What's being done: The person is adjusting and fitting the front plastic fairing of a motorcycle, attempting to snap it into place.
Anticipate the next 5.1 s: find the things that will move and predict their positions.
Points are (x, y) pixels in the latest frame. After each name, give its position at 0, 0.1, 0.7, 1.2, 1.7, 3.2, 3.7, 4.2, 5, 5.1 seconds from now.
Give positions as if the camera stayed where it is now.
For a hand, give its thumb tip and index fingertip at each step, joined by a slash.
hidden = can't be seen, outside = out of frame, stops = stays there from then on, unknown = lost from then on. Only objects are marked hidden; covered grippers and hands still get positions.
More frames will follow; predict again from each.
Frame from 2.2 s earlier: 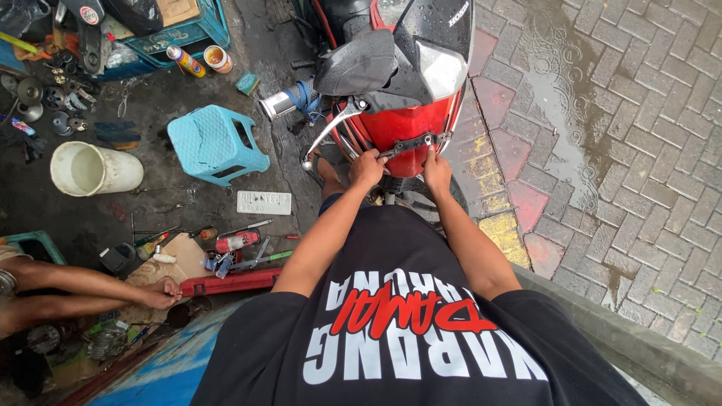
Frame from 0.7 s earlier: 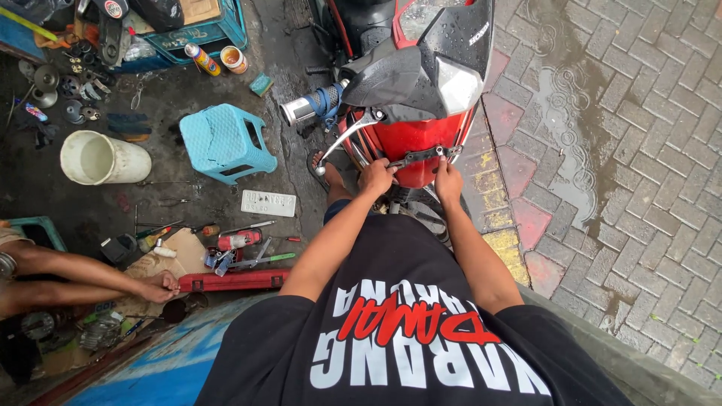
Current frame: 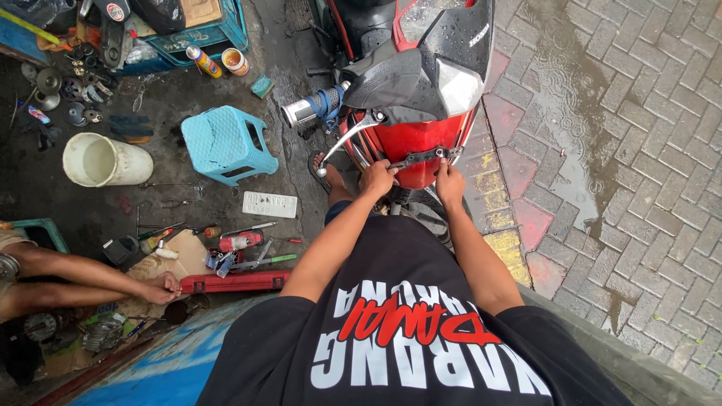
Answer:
small silver wrench: (441, 158) (441, 158) (438, 157) (436, 156) (435, 155) (428, 156) (426, 155) (429, 155) (445, 158) (445, 157)
right hand: (443, 158)/(436, 173) (443, 157)/(435, 173) (436, 158)/(413, 166) (436, 157)/(416, 166) (436, 156)/(423, 169) (427, 159)/(417, 170) (425, 156)/(419, 169) (427, 158)/(424, 166) (445, 159)/(443, 165) (445, 158)/(442, 165)

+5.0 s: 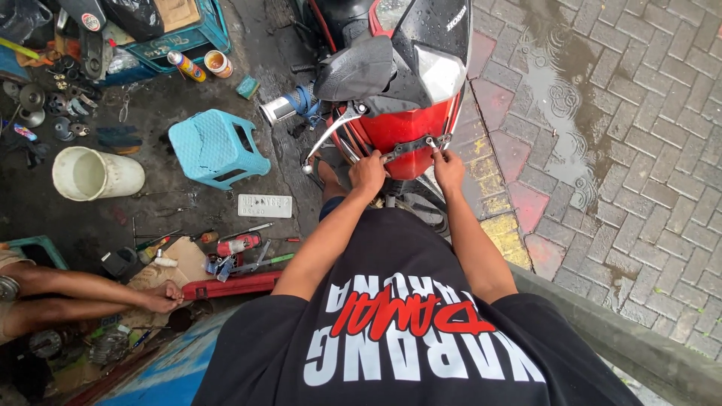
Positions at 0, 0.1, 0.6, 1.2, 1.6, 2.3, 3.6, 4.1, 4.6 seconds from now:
right hand: (434, 147)/(432, 154) (434, 147)/(432, 154) (424, 151)/(409, 162) (432, 147)/(429, 158) (433, 147)/(429, 160) (428, 148)/(419, 162) (431, 149)/(416, 166) (432, 148)/(426, 164) (421, 148)/(403, 156)

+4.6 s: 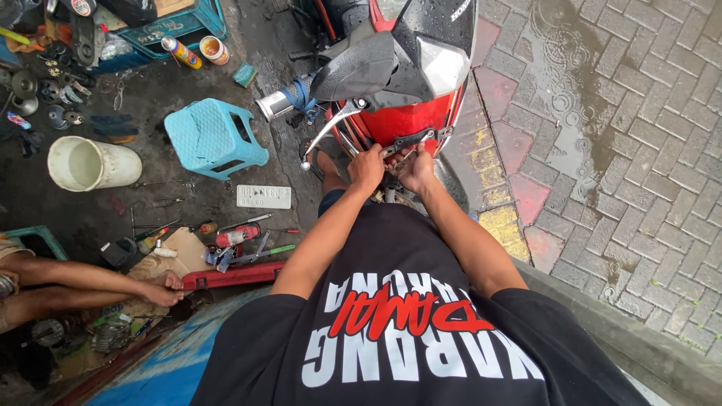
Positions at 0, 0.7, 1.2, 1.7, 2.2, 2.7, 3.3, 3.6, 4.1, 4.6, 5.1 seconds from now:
small silver wrench: (424, 140) (435, 142) (434, 141) (428, 141) (426, 141) (433, 145) (436, 141) (436, 140) (438, 140) (434, 141) (447, 172)
right hand: (422, 143)/(403, 151) (435, 143)/(434, 160) (435, 143)/(431, 159) (427, 147)/(411, 161) (424, 146)/(408, 158) (434, 148)/(429, 164) (437, 142)/(439, 157) (436, 142)/(443, 157) (439, 141)/(446, 157) (435, 144)/(434, 161) (449, 174)/(442, 191)

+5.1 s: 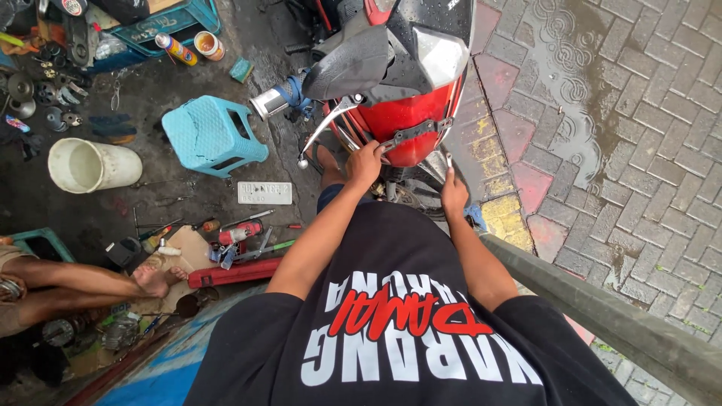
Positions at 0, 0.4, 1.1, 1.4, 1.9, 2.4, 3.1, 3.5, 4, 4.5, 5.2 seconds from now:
small silver wrench: (449, 165) (451, 169) (404, 170) (393, 184) (403, 157) (411, 139) (402, 126) (399, 126) (403, 125) (401, 129) (394, 136)
left hand: (384, 148)/(379, 145) (379, 149)/(376, 147) (386, 173)/(388, 169) (393, 171)/(395, 170) (376, 160)/(377, 156) (390, 146)/(391, 138) stops
right hand: (451, 167)/(444, 184) (451, 172)/(443, 191) (407, 180)/(401, 178) (396, 191)/(394, 183) (403, 171)/(408, 165) (409, 152)/(412, 147) (400, 139)/(404, 136) (399, 139)/(405, 140) (399, 136)/(405, 140) (401, 139)/(403, 141) (396, 151)/(405, 143)

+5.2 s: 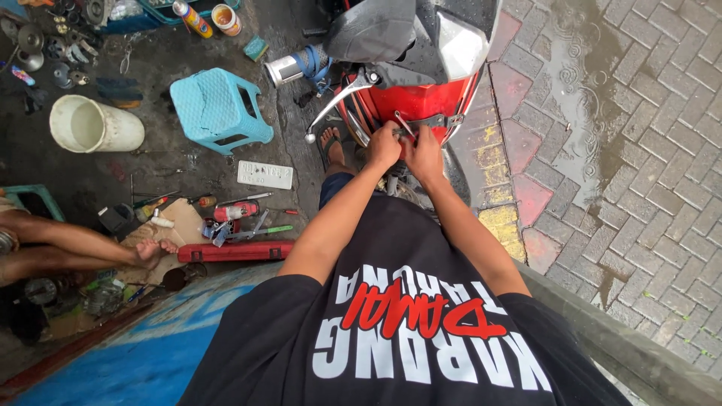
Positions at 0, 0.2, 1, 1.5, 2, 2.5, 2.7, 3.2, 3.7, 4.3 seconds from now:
small silver wrench: (405, 124) (420, 128) (409, 121) (404, 121) (406, 120) (411, 120) (410, 121) (414, 122) (418, 120) (423, 118)
right hand: (405, 139)/(415, 132) (427, 139)/(425, 136) (409, 131)/(415, 125) (407, 130)/(415, 132) (407, 132)/(416, 130) (405, 128)/(414, 131) (408, 128)/(413, 132) (410, 128)/(415, 132) stops

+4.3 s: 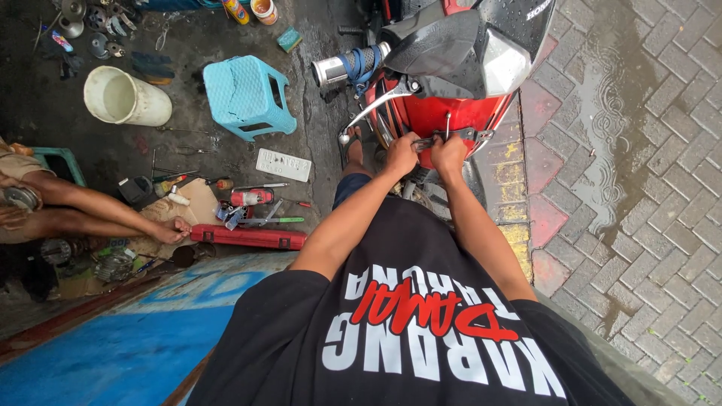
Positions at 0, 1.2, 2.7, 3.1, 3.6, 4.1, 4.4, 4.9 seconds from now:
small silver wrench: (448, 126) (444, 131) (446, 128) (441, 129) (444, 127) (432, 128) (443, 128) (447, 127)
left hand: (415, 142)/(420, 141) (427, 140)/(431, 133) (426, 138)/(430, 133) (426, 139)/(430, 134) (426, 134)/(431, 130) (422, 134)/(424, 136) stops

